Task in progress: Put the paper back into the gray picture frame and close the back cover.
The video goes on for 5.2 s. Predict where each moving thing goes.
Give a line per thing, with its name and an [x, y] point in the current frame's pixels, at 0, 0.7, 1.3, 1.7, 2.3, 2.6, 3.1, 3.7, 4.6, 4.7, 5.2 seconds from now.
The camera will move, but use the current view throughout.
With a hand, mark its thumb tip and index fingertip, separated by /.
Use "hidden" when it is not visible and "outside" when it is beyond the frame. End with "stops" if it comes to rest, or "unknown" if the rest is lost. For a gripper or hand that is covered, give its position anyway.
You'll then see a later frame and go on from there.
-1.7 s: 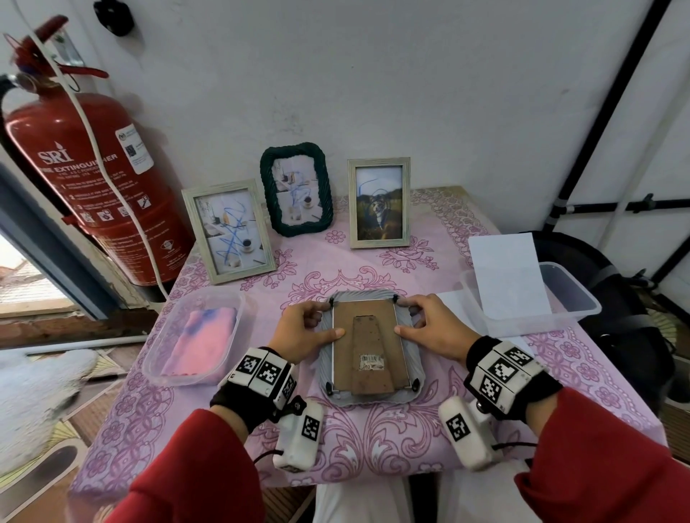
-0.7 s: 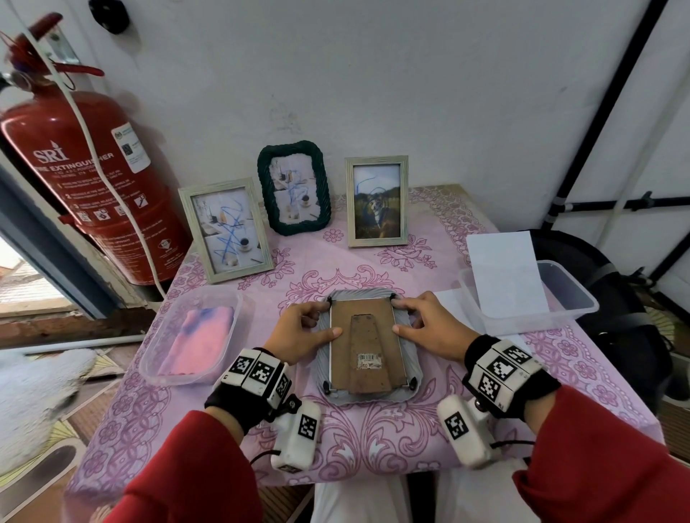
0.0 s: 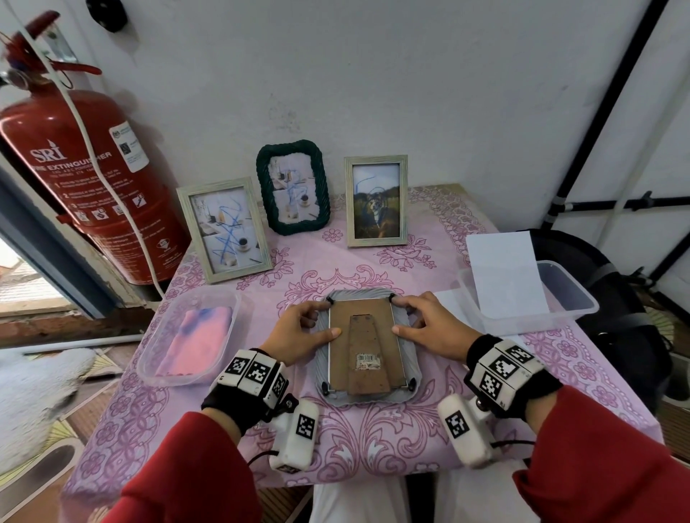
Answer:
left hand: [335, 327]/[328, 301] [336, 328]/[329, 302] [325, 329]/[321, 318] [333, 386]/[327, 375] [330, 390]/[330, 375] [325, 388]/[327, 379] [325, 387]/[329, 380] [326, 389]/[327, 385] [328, 389]/[330, 387] [329, 389]/[330, 387] [322, 368]/[316, 358]
right hand: [393, 327]/[392, 297] [393, 326]/[393, 295] [407, 329]/[401, 316] [412, 386]/[417, 387] [403, 388]/[413, 377] [404, 391]/[406, 372] [408, 390]/[409, 368] [408, 389]/[407, 374] [409, 390]/[405, 369] [409, 390]/[402, 370] [393, 356]/[378, 355]

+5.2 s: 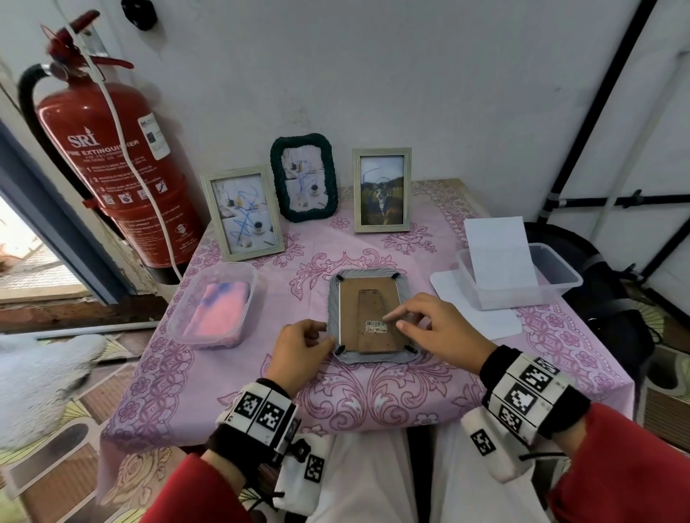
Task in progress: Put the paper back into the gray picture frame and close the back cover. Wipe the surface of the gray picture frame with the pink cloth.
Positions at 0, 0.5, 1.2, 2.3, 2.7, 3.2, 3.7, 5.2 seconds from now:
gray picture frame: [372, 316] [376, 276] [386, 215] [355, 295] [350, 312] [350, 319] stops
pink cloth: [219, 311] [219, 311] [219, 311] [219, 311] [219, 311] [219, 311] [226, 307] [355, 310]
left hand: [333, 334]/[326, 327] [349, 311]/[342, 293] [386, 281]/[382, 249] [322, 294]/[310, 269] [327, 321]/[308, 291] [288, 284]/[290, 268] [233, 328]/[237, 295] [353, 312]/[356, 299]
right hand: [398, 321]/[384, 320] [383, 291]/[369, 273] [388, 224]/[399, 217] [380, 304]/[394, 267] [378, 322]/[390, 288] [382, 327]/[386, 302] stops

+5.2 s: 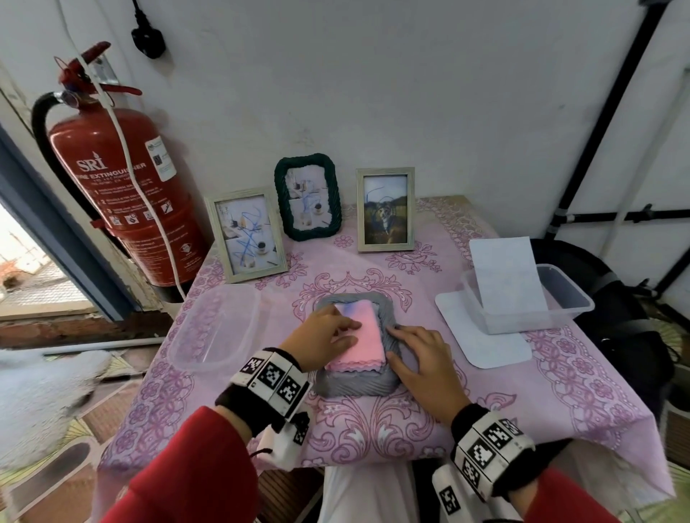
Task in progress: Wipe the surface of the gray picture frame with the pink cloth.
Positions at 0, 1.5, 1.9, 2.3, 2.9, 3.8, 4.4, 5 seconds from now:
pink cloth: [358, 335] [364, 329] [336, 349] [362, 328] [361, 355] [365, 327] [359, 359] [334, 325]
left hand: [356, 336]/[359, 322] [330, 385]/[328, 309] stops
right hand: [387, 352]/[386, 326] [368, 323]/[366, 323] [345, 363]/[339, 353] [362, 325]/[355, 321] [389, 345]/[373, 354] [385, 319]/[377, 327] [382, 358]/[361, 357] [343, 331]/[331, 327]

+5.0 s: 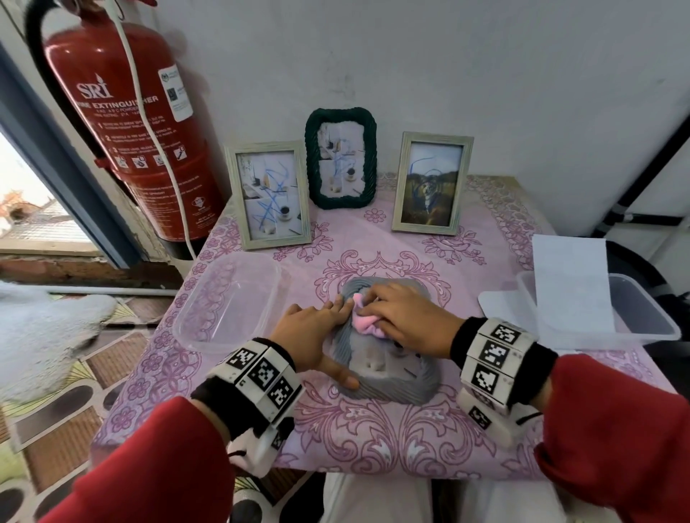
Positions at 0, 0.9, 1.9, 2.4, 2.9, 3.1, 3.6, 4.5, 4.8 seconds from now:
gray picture frame: [385, 341] [387, 339] [389, 343] [394, 349] [397, 357] stops
pink cloth: [367, 319] [399, 312] [391, 308] [398, 317] [410, 321] [406, 324] [391, 309] [231, 280] [238, 307]
left hand: [356, 386]/[358, 296] [356, 387]/[357, 296] [357, 385]/[356, 298] [365, 368]/[356, 300] [375, 306]/[373, 290] [380, 302]/[374, 282] [375, 302]/[380, 268] [227, 284]/[236, 237] [234, 307]/[241, 263]
right hand: [372, 323]/[357, 315] [402, 311]/[392, 304] [397, 308]/[383, 296] [401, 299]/[394, 292] [408, 294]/[420, 280] [411, 301]/[412, 281] [424, 292]/[417, 264] [410, 333]/[428, 300] [410, 333]/[427, 299]

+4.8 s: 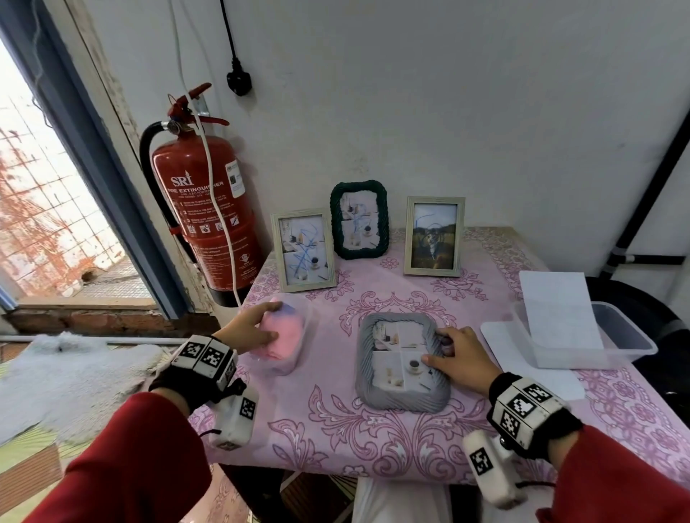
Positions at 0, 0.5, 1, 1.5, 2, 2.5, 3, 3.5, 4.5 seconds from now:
gray picture frame: [402, 360] [402, 360] [402, 360] [405, 361] [409, 360] [416, 352] [435, 327] [456, 319] [529, 175]
left hand: [275, 334]/[281, 300] [290, 337]/[291, 312] [295, 312]/[294, 292] [369, 327]/[362, 308] [377, 342]/[351, 324] [385, 334]/[374, 307] [396, 316]/[389, 282] [412, 306]/[407, 267] [490, 173]/[484, 142]
right hand: [421, 357]/[435, 329] [423, 357]/[437, 330] [423, 357]/[436, 330] [423, 357]/[435, 334] [427, 356]/[436, 334] [436, 350]/[443, 323] [459, 327]/[464, 290] [473, 298]/[483, 268] [558, 159]/[569, 139]

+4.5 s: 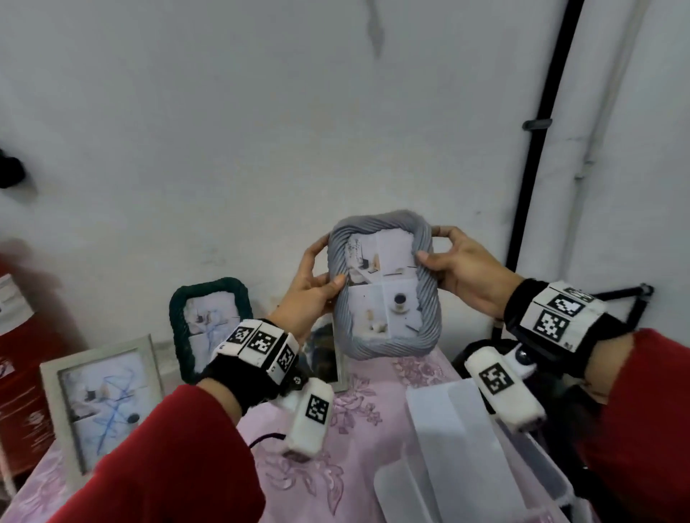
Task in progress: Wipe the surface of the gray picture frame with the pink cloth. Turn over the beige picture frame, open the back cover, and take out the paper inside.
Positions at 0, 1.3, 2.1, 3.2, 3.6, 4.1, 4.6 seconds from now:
gray picture frame: [384, 285] [382, 302] stops
beige picture frame with dog photo: [327, 356] [327, 356] [327, 356] [303, 346] [291, 346] [254, 385] [238, 491]
left hand: [347, 275]/[335, 236] [360, 289]/[354, 259] [324, 254]/[319, 238] [275, 351]/[269, 318] [262, 335]/[255, 304] [212, 359]/[214, 319] [195, 452]/[190, 396]
right hand: [417, 253]/[423, 230] [401, 288]/[412, 275] [376, 252]/[384, 242] [333, 340]/[339, 323] [330, 337]/[334, 319] [318, 345]/[319, 327] [310, 431]/[312, 404]

